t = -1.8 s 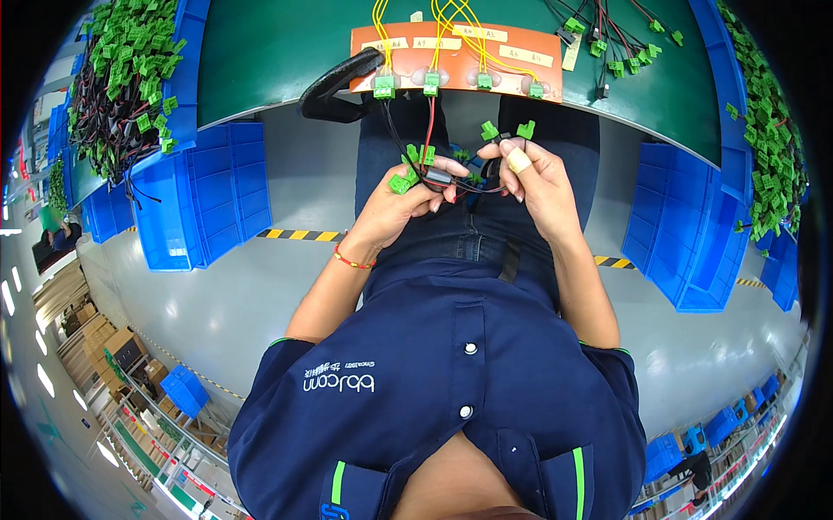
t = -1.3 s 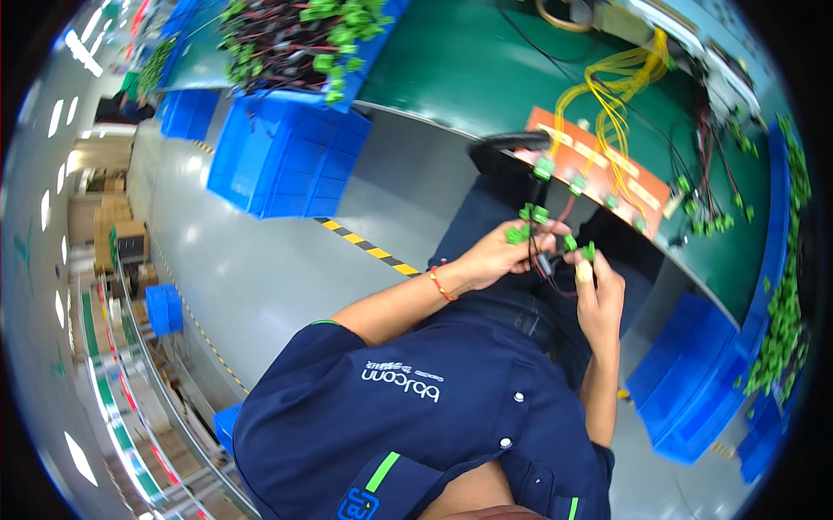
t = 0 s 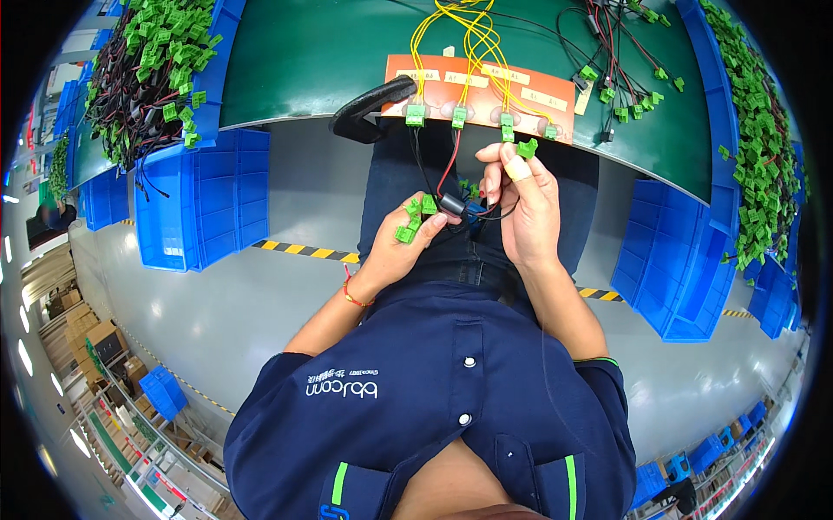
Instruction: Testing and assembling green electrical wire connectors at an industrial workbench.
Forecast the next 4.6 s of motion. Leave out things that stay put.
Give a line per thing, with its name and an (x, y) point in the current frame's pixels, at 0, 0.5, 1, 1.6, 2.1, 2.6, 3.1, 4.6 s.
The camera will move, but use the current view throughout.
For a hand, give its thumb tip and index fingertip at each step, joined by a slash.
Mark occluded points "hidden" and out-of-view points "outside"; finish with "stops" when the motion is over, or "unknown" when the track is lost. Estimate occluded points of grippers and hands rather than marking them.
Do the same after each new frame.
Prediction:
red and black wire harness bunch with green connectors: (453, 203) (454, 194) (452, 208) (456, 206) (457, 189) (455, 188) (451, 174) outside
left hand: (442, 218)/(450, 222) (454, 233)/(463, 244) (474, 250)/(482, 256) (478, 247)/(486, 255) (465, 227)/(478, 233) (390, 168)/(408, 154) (413, 129)/(443, 132) outside
right hand: (512, 151)/(483, 156) (509, 141)/(481, 145) (527, 158)/(511, 204) (543, 143)/(534, 188) (540, 234)/(522, 229) (581, 230)/(554, 231) (547, 195)/(532, 180) (470, 254)/(460, 236)

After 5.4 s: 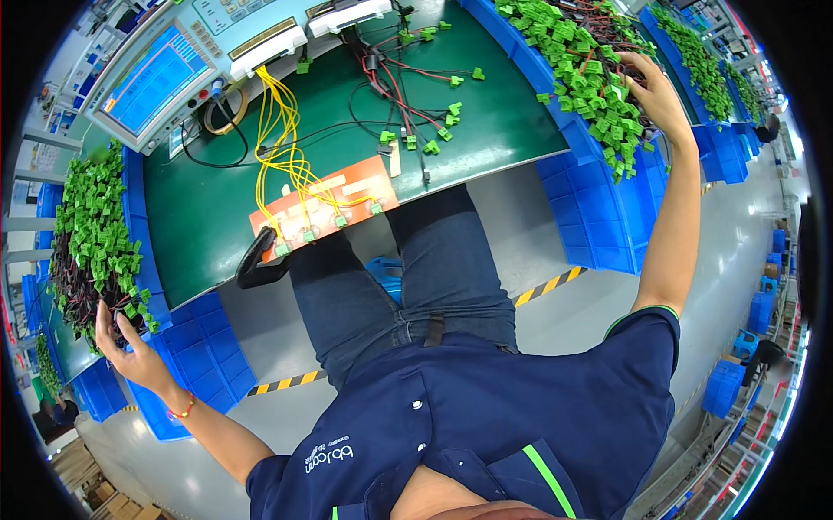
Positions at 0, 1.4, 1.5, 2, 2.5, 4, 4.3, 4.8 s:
red and black wire harness bunch with green connectors: hidden (668, 106) (691, 109) (633, 184) (401, 296) (349, 291) (353, 283) (359, 286)
left hand: (116, 314)/(101, 301) (211, 299)/(207, 280) (210, 304)/(205, 285) (307, 289)/(314, 271) (345, 278)/(366, 260) (296, 261)/(308, 253) (326, 271)/(318, 249) (338, 276)/(351, 270)
right hand: (624, 74)/(617, 56) (665, 107)/(660, 110) (694, 95)/(682, 100) (613, 182)/(605, 178) (397, 307)/(401, 301) (375, 274)/(363, 271) (367, 282)/(362, 274) (364, 255)/(346, 250)

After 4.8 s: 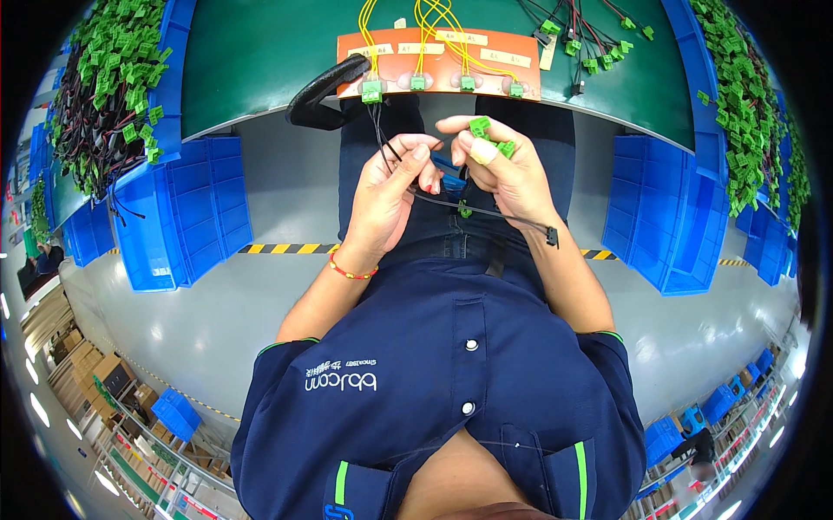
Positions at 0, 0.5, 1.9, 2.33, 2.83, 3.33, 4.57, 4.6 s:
red and black wire harness bunch with green connectors: (442, 169) (416, 149) (450, 159) (424, 142) (412, 151) (421, 141) (437, 153) (437, 153)
left hand: (421, 148)/(437, 147) (411, 173)/(409, 151) (424, 178)/(414, 145) (404, 160)/(375, 124) (405, 170)/(391, 142) (415, 174)/(405, 149) (466, 211)/(477, 209) (466, 209)/(479, 208)
right hand: (469, 136)/(444, 121) (402, 108)/(393, 134) (517, 149)/(494, 157) (483, 117)/(468, 144) (486, 104)/(464, 134) (474, 106)/(446, 117) (515, 108)/(524, 144) (514, 106)/(521, 142)

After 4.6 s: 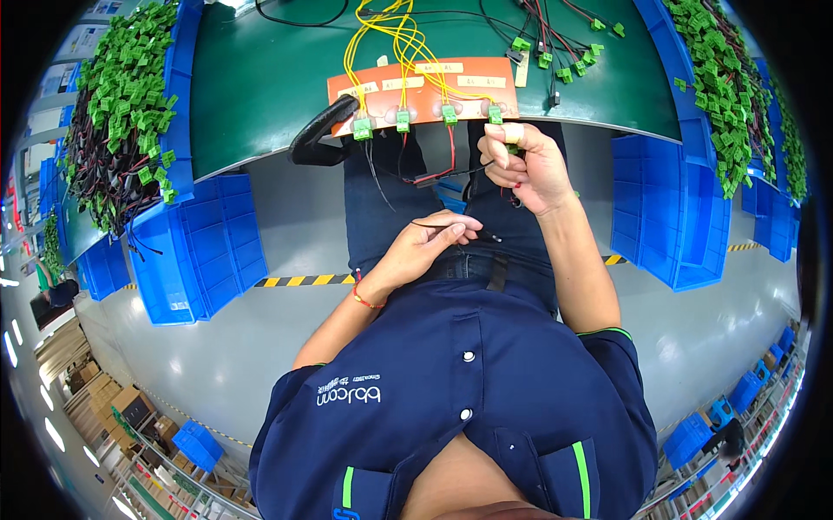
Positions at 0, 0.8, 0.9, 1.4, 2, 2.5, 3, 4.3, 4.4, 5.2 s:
red and black wire harness bunch with green connectors: (431, 179) (428, 172) (429, 171) (441, 185) (453, 275) (440, 178) (394, 182) (385, 175) (382, 176) (390, 180)
left hand: (465, 229)/(478, 227) (432, 204)/(457, 196) (417, 201)/(432, 193) (390, 137)/(421, 146) (440, 259)/(446, 268) (468, 190)/(462, 165) (377, 168)/(392, 176) (368, 153)/(375, 155) stops
right hand: (496, 126)/(506, 160) (520, 187)/(491, 189) (525, 185)/(498, 186) (543, 161)/(523, 165) (590, 129)/(501, 136) (490, 146)/(435, 118) (443, 164)/(424, 157) (421, 168)/(409, 148) (420, 187)/(407, 161) (465, 207)/(456, 199)

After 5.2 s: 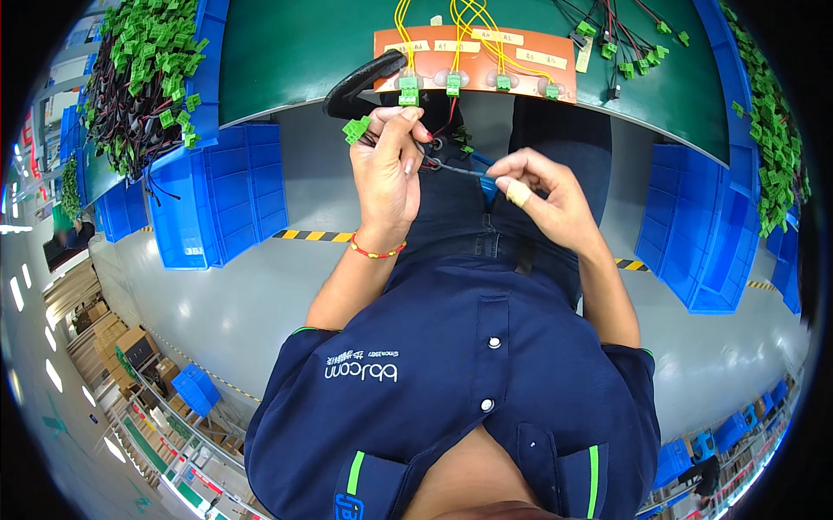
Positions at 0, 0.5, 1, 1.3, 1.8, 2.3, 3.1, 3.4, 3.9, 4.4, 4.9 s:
red and black wire harness bunch with green connectors: (429, 146) (424, 149) (457, 181) (450, 189) (447, 186) (451, 178) (456, 167) (462, 171) (462, 191) (458, 193) (459, 150)
left hand: (409, 112)/(413, 117) (396, 110)/(413, 101) (462, 190)/(476, 176) (454, 201)/(468, 193) (450, 200)/(467, 190) (451, 194)/(466, 189) (486, 238)/(502, 233) (489, 239)/(501, 241) (481, 242)/(492, 247) (466, 244)/(479, 252) (464, 209)/(477, 210)
right hand: (504, 186)/(496, 176) (474, 211)/(460, 211) (516, 156)/(494, 154) (544, 143)/(518, 137) (505, 110)/(475, 138) (510, 105)/(486, 138) (539, 137)/(513, 135) (550, 119)/(517, 135) (564, 118)/(570, 148) (562, 119)/(557, 133) (565, 138)/(534, 143)

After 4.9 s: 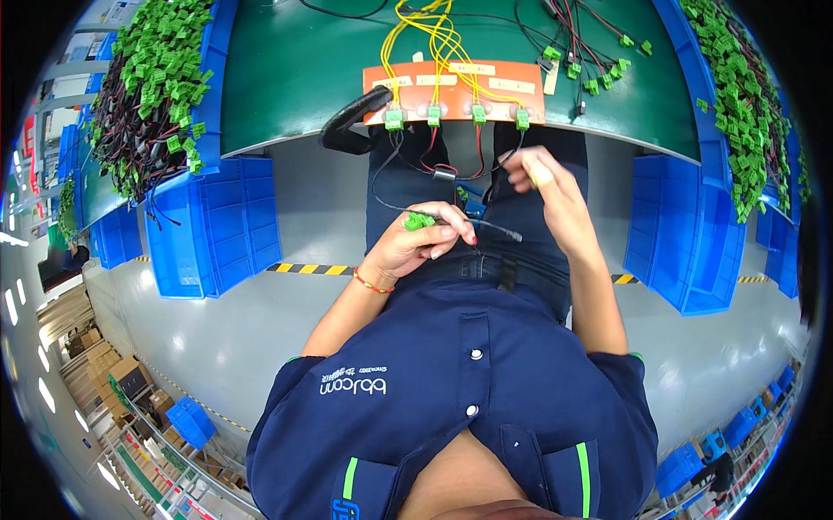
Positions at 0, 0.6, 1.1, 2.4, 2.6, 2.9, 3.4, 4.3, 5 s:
red and black wire harness bunch with green connectors: (442, 175) (443, 184) (439, 183) (445, 207) (385, 216) (120, 261) hidden hidden hidden
left hand: (449, 231)/(461, 230) (445, 202)/(456, 192) (356, 148)/(395, 132) (433, 199)/(452, 194) (330, 183)/(365, 182) (38, 334)/(34, 279) unknown
right hand: (538, 157)/(511, 165) (531, 229)/(492, 212) (582, 192)/(548, 173) (685, 203)/(677, 180) (688, 191)/(675, 174) (622, 144)/(612, 133) (622, 108)/(605, 104) (608, 92)/(593, 85) (604, 101)/(591, 92)

